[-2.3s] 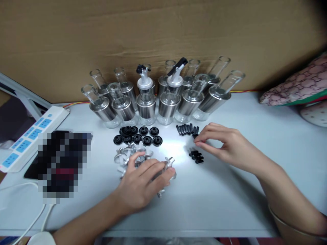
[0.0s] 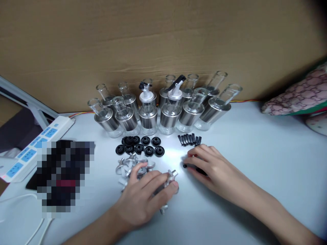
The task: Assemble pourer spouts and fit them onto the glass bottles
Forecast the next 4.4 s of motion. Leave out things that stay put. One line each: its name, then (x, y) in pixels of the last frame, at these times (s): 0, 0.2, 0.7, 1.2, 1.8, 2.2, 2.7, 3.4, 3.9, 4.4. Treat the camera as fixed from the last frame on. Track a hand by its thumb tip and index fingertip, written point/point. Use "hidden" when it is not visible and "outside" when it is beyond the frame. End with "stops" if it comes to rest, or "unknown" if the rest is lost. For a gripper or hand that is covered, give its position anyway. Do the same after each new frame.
silver pourer spout body: (172, 176) (171, 175) (175, 179) (176, 182) (176, 182) (173, 181) (175, 184) (175, 183) (177, 184) (176, 187)
small black nozzle tip: (185, 166) (185, 166) (182, 171) (183, 172) (183, 174) (180, 173) (182, 175) (183, 177) (185, 180) hidden
left hand: (168, 189)/(174, 186) (169, 189)/(173, 184) (171, 194)/(173, 185) (172, 196)/(175, 188) (170, 195)/(172, 187) (170, 195)/(173, 187) (172, 201)/(175, 190) (170, 198)/(174, 187) (168, 193)/(176, 190) (164, 188)/(178, 194)
right hand: (190, 166)/(183, 166) (188, 167)/(184, 169) (186, 173)/(181, 173) (186, 174)/(185, 175) (185, 175)/(185, 176) (186, 177)/(184, 179) (186, 178)/(184, 181) (185, 178)/(181, 177) (186, 178)/(187, 188) (188, 180)/(195, 200)

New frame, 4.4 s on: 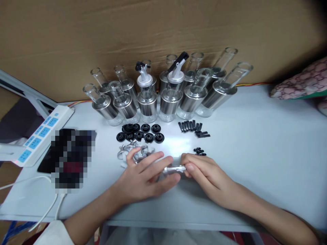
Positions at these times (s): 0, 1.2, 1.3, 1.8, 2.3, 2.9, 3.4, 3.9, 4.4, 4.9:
silver pourer spout body: (174, 169) (171, 174) (171, 174) (172, 176) (175, 173) (180, 159) (180, 160) (174, 167) (175, 173) (175, 174)
small black nozzle tip: hidden (182, 167) (182, 167) (184, 169) (189, 168) (195, 159) hidden hidden hidden hidden
black ribbed rubber stopper: (131, 128) (131, 128) (131, 128) (131, 128) (127, 130) (135, 135) (165, 162) (163, 165) (166, 173) (165, 174)
left hand: (162, 170)/(175, 175) (172, 187)/(169, 170) (172, 187)/(169, 170) (169, 188)/(171, 171) (128, 135)/(128, 126) (132, 143)/(142, 139) (163, 164)/(164, 156) (164, 173)/(160, 165) (164, 179)/(163, 173) (168, 182)/(164, 175)
right hand: (186, 163)/(191, 180) (181, 169)/(181, 169) (182, 170)/(181, 169) (181, 172)/(180, 170) (184, 171)/(183, 172) (193, 163)/(201, 168) (189, 163)/(187, 160) (183, 171)/(187, 177) (182, 176)/(189, 184) (181, 180)/(186, 185)

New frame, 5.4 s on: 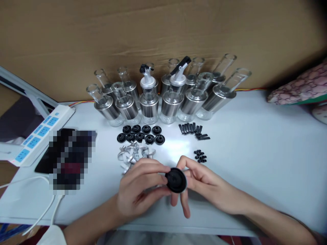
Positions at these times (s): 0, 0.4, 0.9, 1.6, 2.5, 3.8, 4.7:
silver pourer spout body: (177, 182) (176, 188) (180, 194) (182, 201) (180, 202) (178, 198) (174, 187)
small black nozzle tip: hidden (174, 197) (184, 204) (184, 210) (183, 211) (178, 205) (170, 198)
black ribbed rubber stopper: (176, 180) (176, 179) (179, 183) (180, 191) (178, 190) (177, 188) (177, 177)
left hand: (168, 188)/(171, 183) (165, 183)/(173, 177) (171, 189)/(177, 181) (176, 198)/(177, 187) (176, 197)/(173, 185) (168, 186)/(172, 185) (164, 176)/(173, 178)
right hand: (184, 174)/(182, 181) (180, 179)/(178, 164) (186, 180)/(183, 182) (190, 186)/(182, 188) (188, 186)/(182, 186) (187, 185)/(180, 186) (179, 183)/(181, 177)

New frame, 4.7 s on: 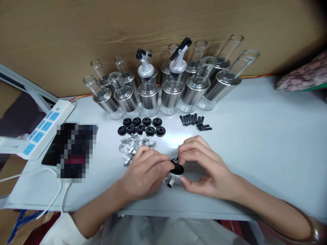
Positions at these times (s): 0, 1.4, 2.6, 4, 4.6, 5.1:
silver pourer spout body: (174, 176) (173, 162) (173, 162) (181, 169) stops
small black nozzle tip: (170, 186) (179, 169) (167, 149) (178, 156) (175, 154) (174, 153)
black ribbed rubber stopper: (177, 167) (169, 155) (173, 171) (178, 181) stops
black flip lever cap: (206, 129) (206, 129) (205, 127) (186, 148) (182, 153) (182, 152)
left hand: (165, 166)/(173, 168) (172, 170)/(172, 161) (173, 176)/(176, 164) (178, 183)/(184, 171) stops
right hand: (179, 173)/(181, 167) (179, 161)/(170, 157) (210, 124)/(206, 128) (194, 150)/(197, 155) (192, 158)/(194, 162) (191, 158)/(193, 161)

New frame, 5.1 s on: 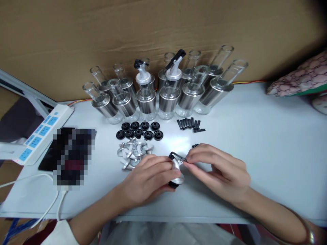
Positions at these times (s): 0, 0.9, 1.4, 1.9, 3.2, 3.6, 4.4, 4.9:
silver pourer spout body: (176, 172) (174, 169) (172, 166) (176, 170) (172, 169) (174, 171) (170, 167) (169, 164)
small black nozzle tip: (171, 157) (170, 154) (167, 152) (172, 155) (168, 153) (169, 156) (164, 153) (162, 150)
black ribbed rubber stopper: (174, 184) (172, 181) (170, 178) (173, 182) (171, 181) (172, 183) (171, 178) (170, 174)
black flip lever cap: (178, 157) (176, 154) (174, 154) (178, 155) (174, 154) (173, 155) (169, 151) (167, 152)
left hand: (175, 189)/(179, 176) (172, 181)/(174, 168) (172, 183)/(173, 166) (173, 185)/(176, 169) (170, 180)/(173, 168) (170, 186)/(172, 172) (170, 182)/(163, 169) (168, 174)/(163, 163)
right hand: (187, 162)/(189, 165) (184, 163)/(185, 165) (184, 165)/(182, 168) (190, 163)/(190, 169) (176, 183)/(176, 160) (176, 185)/(175, 165) (178, 174)/(174, 171) (174, 175)/(167, 162)

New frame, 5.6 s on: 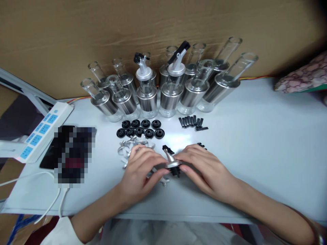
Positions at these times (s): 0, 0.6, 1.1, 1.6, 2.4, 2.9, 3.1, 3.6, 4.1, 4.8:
silver pourer spout body: (172, 161) (171, 161) (168, 163) (169, 168) (172, 166) (171, 163) (171, 163) (171, 163) (169, 163) (211, 135)
small black nozzle tip: (165, 148) (165, 153) (164, 155) (164, 157) (165, 154) (164, 153) (163, 152) (162, 151) (162, 153) (201, 116)
black ribbed rubber stopper: (175, 171) (174, 169) (170, 171) (170, 178) (174, 175) (173, 171) (174, 171) (174, 173) (171, 177) (215, 150)
black flip lever cap: (169, 149) (169, 152) (167, 154) (168, 157) (170, 154) (168, 155) (166, 156) (168, 151) (169, 153) (213, 117)
left hand: (168, 170)/(167, 164) (166, 168)/(165, 167) (165, 175)/(165, 168) (164, 180)/(167, 171) (168, 177)/(169, 169) (170, 176)/(170, 162) (167, 175)/(173, 166) (166, 171)/(168, 169) (160, 169)/(168, 170) (155, 156)/(165, 149)
right hand: (181, 164)/(173, 163) (182, 171)/(168, 159) (178, 175)/(167, 161) (175, 181)/(164, 165) (180, 180)/(168, 165) (180, 174)/(170, 162) (180, 173)/(170, 161) (177, 181)/(171, 165) (178, 180)/(162, 170) (214, 152)/(212, 143)

